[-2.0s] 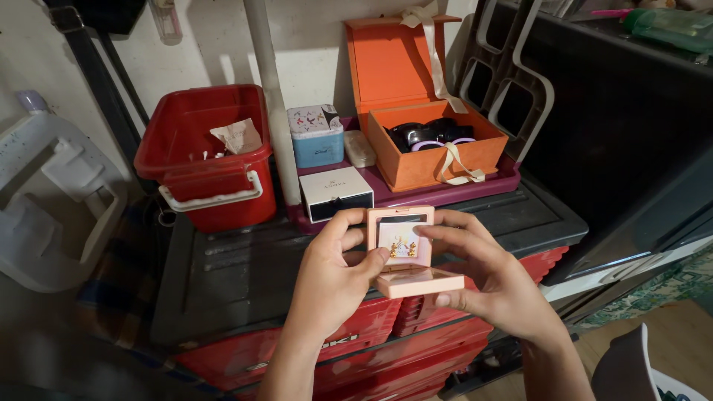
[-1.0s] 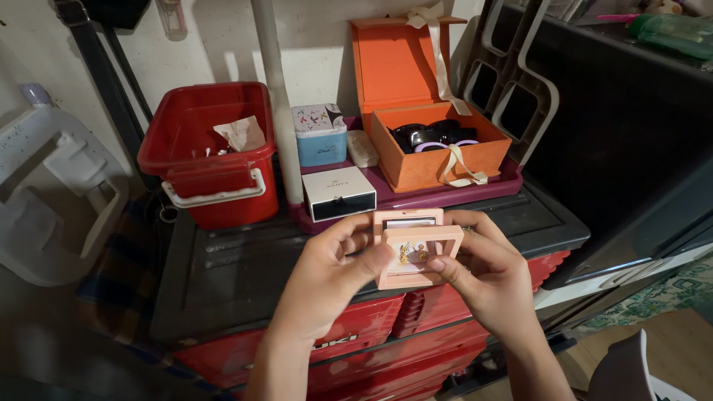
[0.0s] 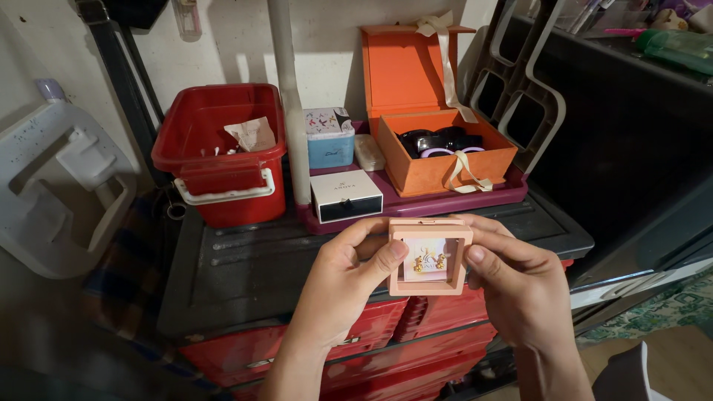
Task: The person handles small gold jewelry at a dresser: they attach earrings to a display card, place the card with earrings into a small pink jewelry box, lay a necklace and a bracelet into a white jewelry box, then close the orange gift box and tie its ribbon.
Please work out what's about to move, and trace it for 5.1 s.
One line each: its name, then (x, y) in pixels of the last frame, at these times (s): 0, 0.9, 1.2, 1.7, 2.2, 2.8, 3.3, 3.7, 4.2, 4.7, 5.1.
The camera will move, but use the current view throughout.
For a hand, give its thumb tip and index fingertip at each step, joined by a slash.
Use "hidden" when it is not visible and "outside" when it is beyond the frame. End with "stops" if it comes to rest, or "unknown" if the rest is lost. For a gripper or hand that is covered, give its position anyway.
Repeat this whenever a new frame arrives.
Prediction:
small pink jewelry box with window: (428, 258) (416, 253) (413, 249) (414, 250) (408, 258) (409, 263) (409, 266) (412, 266) (419, 261) (417, 248) (396, 206)
left hand: (401, 244)/(408, 226) (382, 234)/(395, 221) (373, 233)/(388, 220) (363, 228)/(377, 211) (405, 251)/(400, 222) (402, 251)/(400, 216) (395, 253)/(400, 216) (391, 248)/(400, 211) (397, 247)/(404, 211) (395, 232)/(407, 218) (362, 223)/(354, 196)
right hand: (474, 250)/(463, 231) (460, 242)/(459, 230) (455, 253)/(448, 242) (446, 261)/(445, 240) (443, 258)/(440, 250) (446, 274)/(439, 257) (445, 275)/(437, 258) (448, 272)/(442, 258) (455, 272)/(452, 238) (451, 258)/(450, 217) (432, 190)/(423, 169)

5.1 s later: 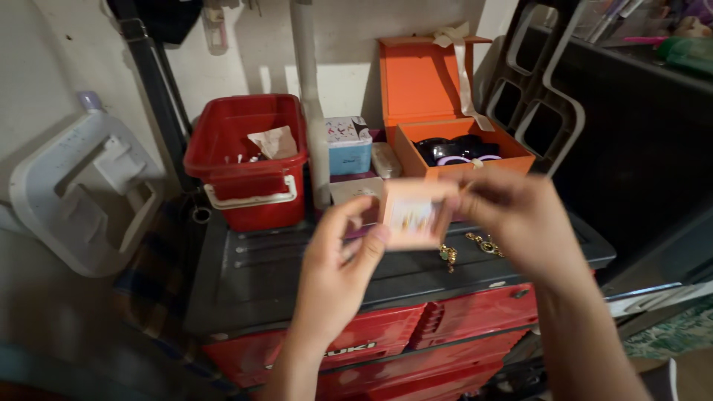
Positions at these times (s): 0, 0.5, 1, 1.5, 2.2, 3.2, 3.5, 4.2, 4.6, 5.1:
small pink jewelry box with window: (416, 214) (353, 152) (350, 162) (348, 160) (350, 161) stops
white jewelry box with black drawer: (352, 192) (352, 192) (352, 192) (352, 192) (352, 192) (359, 198) (380, 219) (418, 205) (417, 220) (398, 230)
left hand: (382, 230)/(374, 203) (322, 212)/(327, 202) (332, 210)/(337, 202) (329, 213)/(336, 208) (332, 213)/(341, 208) (339, 226)/(357, 233) (334, 220)/(389, 217) (349, 193)/(400, 179) (346, 190)/(395, 179) (339, 192)/(374, 187)
right hand: (451, 199)/(443, 177) (369, 139)/(370, 131) (371, 150)/(363, 140) (370, 143)/(361, 138) (374, 150)/(366, 132) (383, 195)/(383, 191) (403, 215)/(404, 208) (439, 257)/(444, 250) (450, 285)/(455, 280) (505, 260)/(499, 249)

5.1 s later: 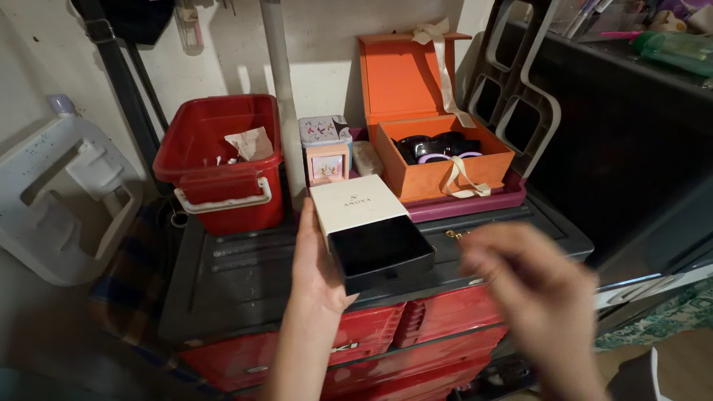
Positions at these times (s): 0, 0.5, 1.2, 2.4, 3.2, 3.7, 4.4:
gold pendant necklace: (428, 250) (428, 250) (428, 250) (428, 250) (428, 250) (428, 250) (418, 238)
left hand: (313, 192)/(349, 186) (309, 197)/(348, 188) (331, 195)/(366, 193) (335, 199)/(361, 199) (343, 218)/(322, 196) (344, 229)/(323, 201) (393, 220)/(388, 201)
right hand: (473, 255)/(469, 244) (468, 245)/(476, 240) (460, 230)/(463, 221) (406, 223)/(400, 212) (390, 226)/(391, 213) (427, 223)/(430, 215) (432, 215)/(434, 219)

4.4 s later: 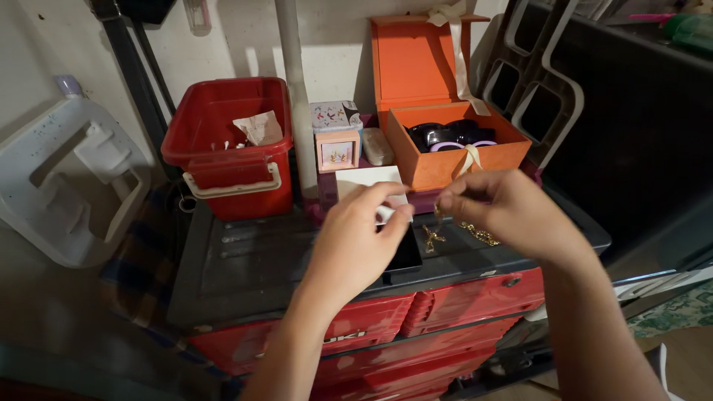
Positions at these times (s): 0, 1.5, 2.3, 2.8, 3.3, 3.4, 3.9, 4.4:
gold pendant necklace: (432, 229) (432, 185) (434, 171) (422, 170) (407, 171) (402, 172) (394, 191) (388, 216)
left hand: (409, 210)/(403, 190) (458, 73)/(460, 96) outside/(452, 32) outside/(451, 1) outside/(415, 21) (407, 1)/(412, 22) (409, 31)/(412, 61) (410, 53)/(410, 79)
right hand: (448, 206)/(449, 210) (445, 195)/(429, 196) (446, 224)/(425, 223) (420, 232)/(398, 230) (401, 244)/(386, 238) (401, 247)/(388, 240) (393, 257)/(381, 244) (404, 249)/(394, 232)

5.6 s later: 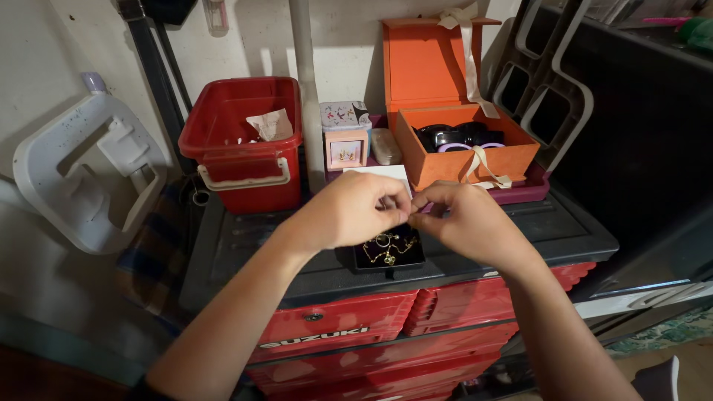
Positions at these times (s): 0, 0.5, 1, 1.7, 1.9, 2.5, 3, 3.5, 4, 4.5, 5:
gold charm bracelet: (506, 241) (506, 241) (506, 241) (487, 234) (492, 234) (503, 220) (503, 206) (498, 207) (495, 189) (488, 207) (505, 221)
left hand: (401, 218)/(405, 213) (390, 227)/(399, 223) (397, 216)/(398, 212) (426, 216)/(422, 211) (426, 214)/(422, 209) (462, 199)/(457, 189) (464, 166)/(463, 175) (467, 141)/(470, 151) (430, 127)/(432, 128) (398, 138)/(395, 127) (399, 150)/(409, 141)
right hand: (412, 223)/(411, 214) (415, 228)/(416, 212) (461, 212)/(463, 198) (499, 224)/(497, 223) (507, 217)/(506, 218) (502, 184)/(495, 188) (493, 165)/(471, 164) (463, 207)/(450, 202) (471, 222)/(461, 230) (507, 231)/(500, 238) (534, 235)/(516, 243)

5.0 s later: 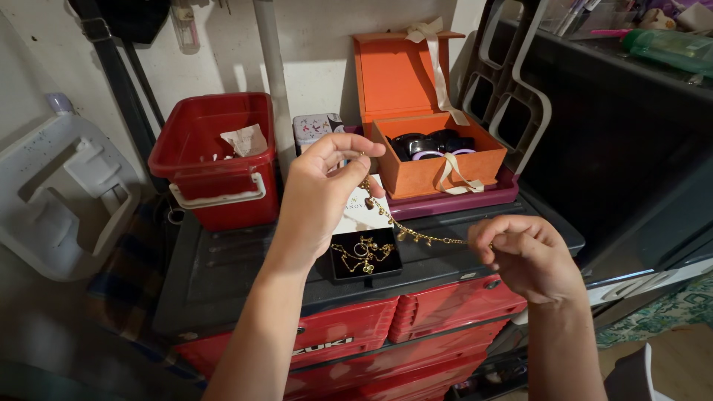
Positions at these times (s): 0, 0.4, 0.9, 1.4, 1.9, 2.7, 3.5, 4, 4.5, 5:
gold charm bracelet: (405, 232) (414, 235) (415, 243) (424, 263) (409, 250) (417, 228) (436, 216) (438, 223) (439, 223) (445, 225)
left hand: (365, 160)/(374, 151) (388, 171)/(396, 172) (440, 221)/(442, 221) (424, 249)/(431, 247) (417, 232)/(422, 234) (408, 175)/(409, 157) (439, 189)/(447, 177) (443, 192)/(450, 177) (440, 174)/(443, 169) (441, 180)/(443, 170)
right hand: (499, 236)/(483, 245) (513, 195)/(493, 207) (475, 182)/(450, 183) (451, 208)/(432, 200) (457, 203)/(446, 197) (459, 182)/(451, 171) (459, 176)/(452, 151) (458, 179)/(455, 153) (462, 177)/(441, 181) (458, 184)/(446, 188)

